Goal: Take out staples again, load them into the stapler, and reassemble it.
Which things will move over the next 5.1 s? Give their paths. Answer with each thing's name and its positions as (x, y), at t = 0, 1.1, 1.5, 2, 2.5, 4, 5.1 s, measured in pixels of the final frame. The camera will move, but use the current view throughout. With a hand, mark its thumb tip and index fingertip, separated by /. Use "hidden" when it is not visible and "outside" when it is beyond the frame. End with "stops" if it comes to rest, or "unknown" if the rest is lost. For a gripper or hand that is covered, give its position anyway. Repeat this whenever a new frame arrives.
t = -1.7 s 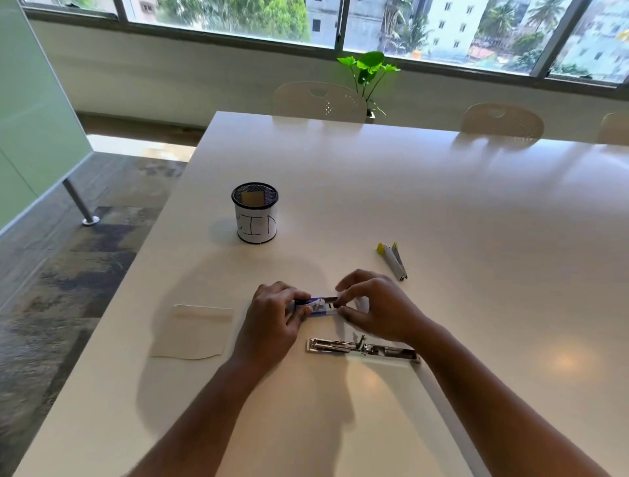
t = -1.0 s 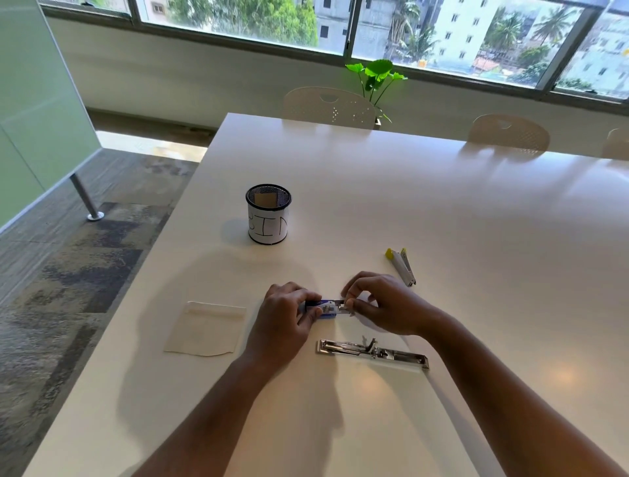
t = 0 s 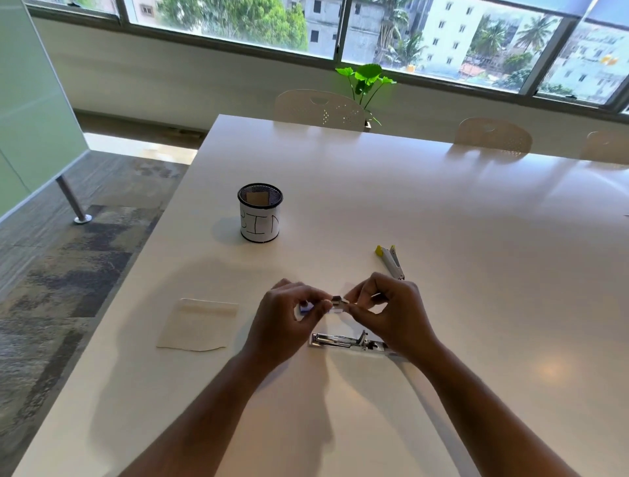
small blue staple box: (311, 309) (311, 309) (318, 304) (317, 304) (319, 304) (326, 231) (326, 231)
silver metal stapler: (360, 343) (360, 343) (360, 343) (360, 343) (360, 343) (360, 343) (342, 346)
short strip of staples: (338, 304) (348, 297) (349, 303) (350, 311) (352, 318) (352, 318) hidden
left hand: (327, 303)/(329, 296) (323, 309)/(315, 285) (311, 312)/(309, 290) (313, 313)/(310, 291) (312, 311)/(312, 292) (307, 276)/(299, 247) (312, 351)/(314, 337)
right hand: (347, 306)/(364, 306) (350, 297)/(359, 291) (338, 302)/(343, 286) (329, 296)/(340, 272) (354, 300)/(356, 283) (344, 247)/(345, 236) (346, 331)/(346, 326)

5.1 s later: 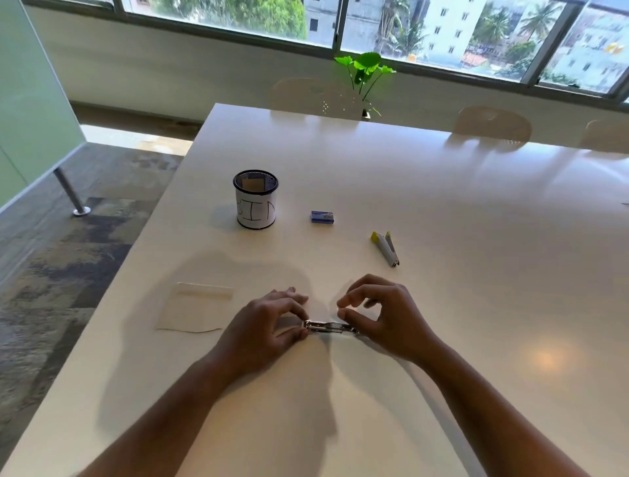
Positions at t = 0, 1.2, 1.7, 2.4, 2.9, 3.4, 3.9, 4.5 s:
silver metal stapler: (336, 328) (337, 328) (335, 328) (336, 327) (335, 328) (330, 327) (354, 327) (342, 325)
right hand: (340, 313)/(339, 308) (330, 338)/(340, 325) (316, 339)/(325, 324) (333, 307)/(334, 305) (327, 315)/(332, 319) (323, 319)/(330, 321) (380, 331)/(383, 319) (353, 326)/(362, 313)

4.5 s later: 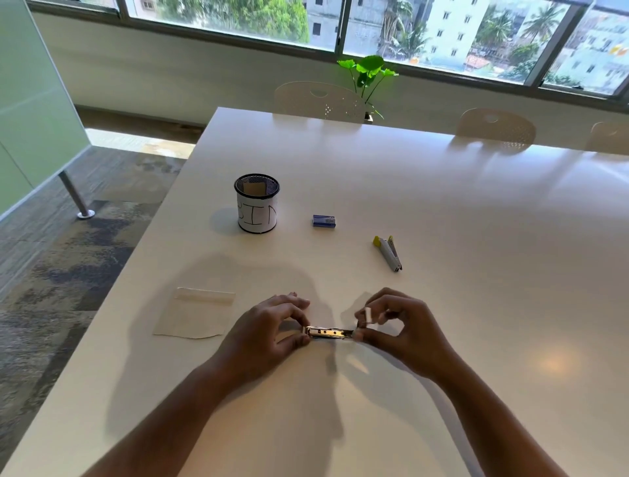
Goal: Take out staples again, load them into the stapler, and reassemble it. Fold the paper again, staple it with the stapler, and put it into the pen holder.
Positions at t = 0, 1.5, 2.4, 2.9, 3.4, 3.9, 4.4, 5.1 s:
silver metal stapler: (344, 331) (334, 336) (336, 327) (339, 323) (335, 320) stops
small piece of brown paper: (195, 313) (195, 313) (195, 313) (195, 313) (206, 312) (205, 311) (230, 279) (245, 286)
left hand: (308, 339)/(308, 326) (317, 350)/(316, 322) (315, 336)/(315, 302) (309, 330)/(309, 292) (193, 316)/(184, 289) (204, 317)/(196, 282) (218, 280)/(199, 268) (223, 284)/(224, 272)
right hand: (354, 333)/(363, 320) (315, 346)/(322, 329) (322, 333)/(322, 313) (320, 330)/(321, 305) (223, 299)/(232, 279) (207, 320)/(231, 285) (245, 287)/(270, 263) (245, 278)/(258, 275)

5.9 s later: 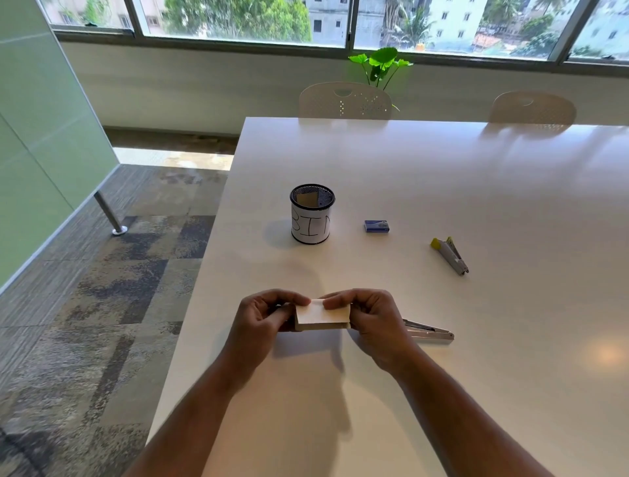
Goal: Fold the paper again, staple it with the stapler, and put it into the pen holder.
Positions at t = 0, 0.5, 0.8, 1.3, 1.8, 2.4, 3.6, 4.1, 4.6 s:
silver metal stapler: (428, 332) (428, 332) (428, 332) (428, 332) (428, 332) (428, 332) (404, 313) (372, 321) (353, 325)
small piece of brown paper: (322, 314) (321, 315) (320, 317) (318, 318) (316, 330) (318, 325) (340, 319) (338, 325) (330, 330)
left hand: (290, 307)/(307, 301) (298, 305)/(299, 302) (299, 305)/(299, 301) (299, 306)/(300, 302) (314, 314)/(311, 311) (301, 309)/(302, 308) (318, 309)/(319, 313) (323, 315)/(324, 316) (325, 317)/(327, 318)
right hand: (339, 316)/(326, 304) (345, 300)/(323, 299) (327, 308)/(322, 296) (325, 315)/(320, 300) (311, 311)/(312, 308) (330, 309)/(321, 297) (379, 322)/(381, 304) (351, 339)/(352, 307) (332, 340)/(337, 323)

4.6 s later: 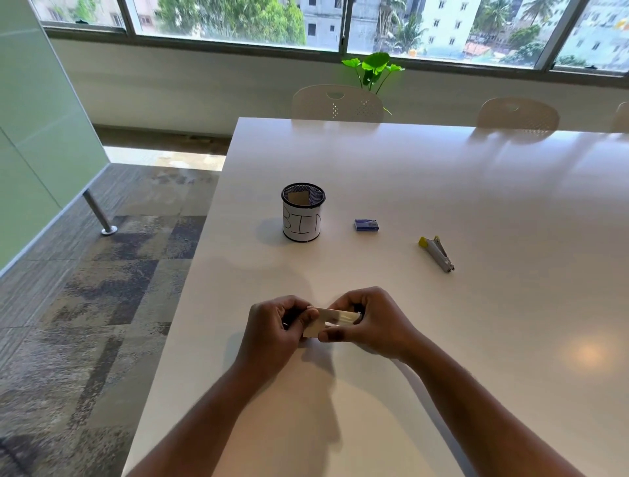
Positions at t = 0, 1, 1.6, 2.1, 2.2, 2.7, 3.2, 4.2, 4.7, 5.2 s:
silver metal stapler: (341, 318) (365, 315) (408, 282) (410, 251) (408, 249) (418, 260) stops
small piece of brown paper: (318, 324) (327, 312) (332, 303) (340, 294) (338, 294) (343, 297) (357, 290) (363, 305) (361, 306) (354, 287)
left hand: (314, 312)/(316, 312) (309, 303)/(311, 302) (319, 293)/(319, 287) (334, 290)/(329, 280) (334, 289)/(328, 280) (332, 287)/(331, 281) (332, 282)/(325, 280) (352, 304)/(350, 298) (345, 302)/(343, 292) (344, 297)/(338, 292)
right hand: (320, 333)/(326, 318) (339, 329)/(348, 314) (380, 284)/(396, 280) (390, 249)/(412, 253) (387, 247)/(410, 249) (390, 255)/(395, 257) (369, 302)/(374, 298) (365, 303)/(366, 292) (369, 300)/(365, 290) (378, 293)/(375, 289)

